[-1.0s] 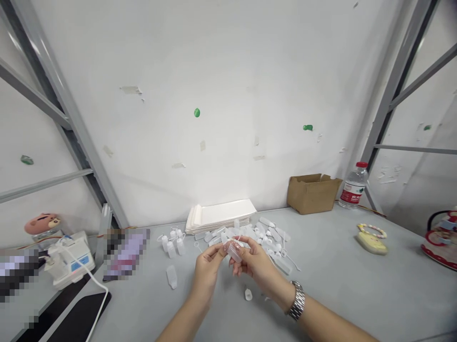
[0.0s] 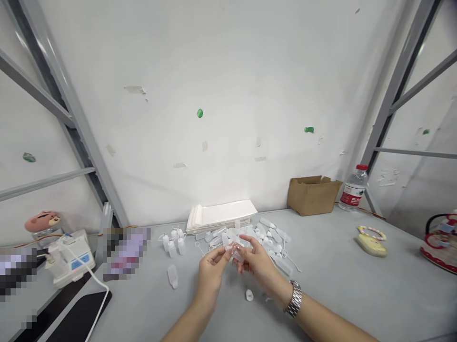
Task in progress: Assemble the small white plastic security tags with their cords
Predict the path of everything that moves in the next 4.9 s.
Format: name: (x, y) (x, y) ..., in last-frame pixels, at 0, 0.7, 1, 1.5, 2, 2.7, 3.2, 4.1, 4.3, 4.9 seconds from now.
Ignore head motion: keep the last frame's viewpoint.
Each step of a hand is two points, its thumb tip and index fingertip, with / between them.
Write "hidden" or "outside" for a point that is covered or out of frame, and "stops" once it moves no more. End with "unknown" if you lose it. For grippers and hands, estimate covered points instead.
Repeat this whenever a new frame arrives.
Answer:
small translucent plastic bottle: (233, 250) (202, 238) (206, 238) (207, 238) (208, 239) (233, 254) stops
thin white plastic tether cord: (228, 243) (213, 230) (217, 231) (217, 229) (216, 227) hidden hidden hidden hidden hidden
small white needle cap: hidden (238, 262) (237, 262) (238, 263) (236, 247) (239, 245) (238, 245) (239, 248) (239, 249) (240, 251)
left hand: (233, 249)/(234, 246) (208, 233)/(205, 232) (212, 235)/(210, 235) (214, 236)/(212, 235) (215, 237)/(212, 236) (240, 256)/(240, 250) (237, 253)/(235, 241) (237, 252)/(235, 246) (239, 255)/(231, 242) (235, 255)/(232, 241)
right hand: (237, 244)/(239, 237) (251, 254)/(233, 254) (248, 261)/(233, 266) (245, 263)/(240, 267) (243, 256)/(235, 253) (241, 244)/(237, 242) (241, 243)/(237, 243) (240, 242)/(239, 244) (240, 243)/(239, 244) (238, 242)/(244, 256)

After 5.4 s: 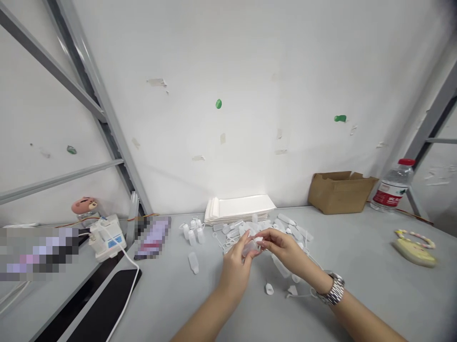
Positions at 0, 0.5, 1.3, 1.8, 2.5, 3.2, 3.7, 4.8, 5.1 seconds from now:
small translucent plastic bottle: (249, 248) (250, 247) (251, 248) (248, 246) (238, 238) (237, 238) (239, 239) (252, 240) (252, 240)
thin white plastic tether cord: hidden hidden hidden hidden (255, 223) (250, 234) (253, 233) (262, 232) (262, 232)
small white needle cap: (258, 241) (257, 244) (257, 247) (256, 241) (241, 230) (239, 230) (243, 232) (256, 237) (257, 237)
left hand: (252, 251)/(250, 230) (252, 252)/(254, 234) (251, 252)/(254, 245) (253, 249)/(252, 243) (244, 236)/(243, 231) (245, 236)/(241, 233) (246, 239)/(241, 229) (246, 247)/(255, 233) (246, 248)/(256, 233)
right hand: (260, 240)/(256, 239) (259, 238)/(261, 249) (257, 242)/(264, 254) (262, 235)/(258, 236) (274, 221)/(267, 219) (260, 239)/(256, 238) (264, 238)/(261, 237) (268, 230)/(264, 241) (267, 231)/(264, 243)

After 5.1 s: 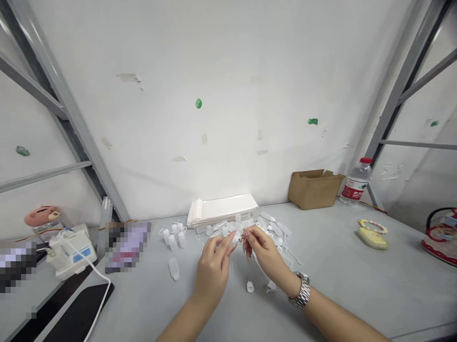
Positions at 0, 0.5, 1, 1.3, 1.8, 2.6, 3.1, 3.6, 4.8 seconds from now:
right hand: (246, 231)/(244, 242) (248, 231)/(245, 241) (247, 231)/(244, 242) (248, 232)/(244, 242) (248, 231)/(245, 241) (247, 232)/(245, 244) (248, 232)/(245, 244) (246, 233)/(243, 246) (248, 228)/(243, 233)

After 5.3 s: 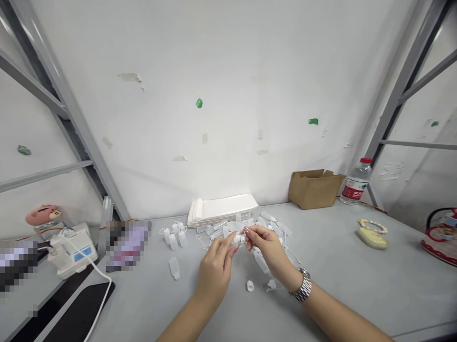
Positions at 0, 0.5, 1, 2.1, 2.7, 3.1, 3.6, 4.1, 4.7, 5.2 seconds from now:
small translucent plastic bottle: (234, 241) (235, 241) (234, 241) (234, 243) (212, 235) (140, 224) (149, 234) (155, 242) (160, 246) (162, 246)
thin white plastic tether cord: (243, 232) (242, 232) (242, 232) (241, 234) (220, 225) hidden hidden hidden hidden hidden
small white needle cap: (239, 238) (239, 238) (238, 238) (239, 241) (215, 227) (141, 220) (148, 229) (153, 236) (159, 239) (161, 240)
left hand: (231, 249)/(237, 234) (230, 248)/(237, 233) (229, 248)/(236, 233) (232, 249)/(238, 236) (214, 232)/(211, 225) (155, 217)/(150, 215) unknown
right hand: (247, 228)/(243, 236) (247, 229)/(243, 235) (248, 229)/(243, 235) (245, 232)/(242, 241) (253, 222)/(244, 225) (250, 224)/(242, 232) (247, 226)/(239, 237) (246, 227)/(238, 238) (245, 228)/(237, 241) (245, 229)/(237, 241)

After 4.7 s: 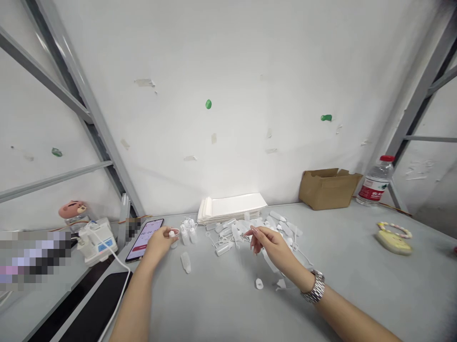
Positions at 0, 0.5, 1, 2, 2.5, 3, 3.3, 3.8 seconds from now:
small translucent plastic bottle: (224, 248) (224, 248) (224, 248) (239, 242) (238, 248) (230, 247) (228, 246) (236, 236)
thin white plastic tether cord: (306, 259) (306, 259) (306, 259) (306, 259) (306, 259) (303, 252) (301, 252) (277, 217)
left hand: (180, 236)/(177, 233) (180, 240)/(177, 233) (170, 214)/(160, 212) (236, 241)/(237, 239) (241, 244)/(240, 242) (230, 236)/(232, 233) (226, 236)/(229, 233) (242, 241)/(239, 241)
right hand: (254, 226)/(246, 239) (254, 227)/(246, 239) (256, 244)/(254, 246) (249, 254)/(254, 253) (238, 253)/(239, 253) (300, 244)/(302, 244) (296, 248)/(298, 248) (276, 217)/(279, 222)

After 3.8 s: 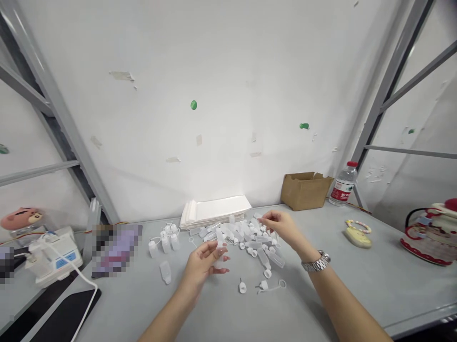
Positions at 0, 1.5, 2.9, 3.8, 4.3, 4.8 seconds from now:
small translucent plastic bottle: (220, 240) (225, 252) (226, 257) (221, 253) (222, 251) (216, 249)
thin white plastic tether cord: (260, 219) (229, 246) (231, 251) (229, 248) (230, 247) hidden
left hand: (225, 246)/(223, 245) (225, 257)/(228, 242) (226, 261)/(231, 248) (226, 256)/(219, 242) (225, 255)/(220, 240) (220, 249)/(218, 242)
right hand: (259, 219)/(262, 224) (231, 246)/(229, 246) (231, 251)/(231, 248) (229, 252)/(229, 245) (228, 251)/(229, 243) (268, 233)/(269, 234)

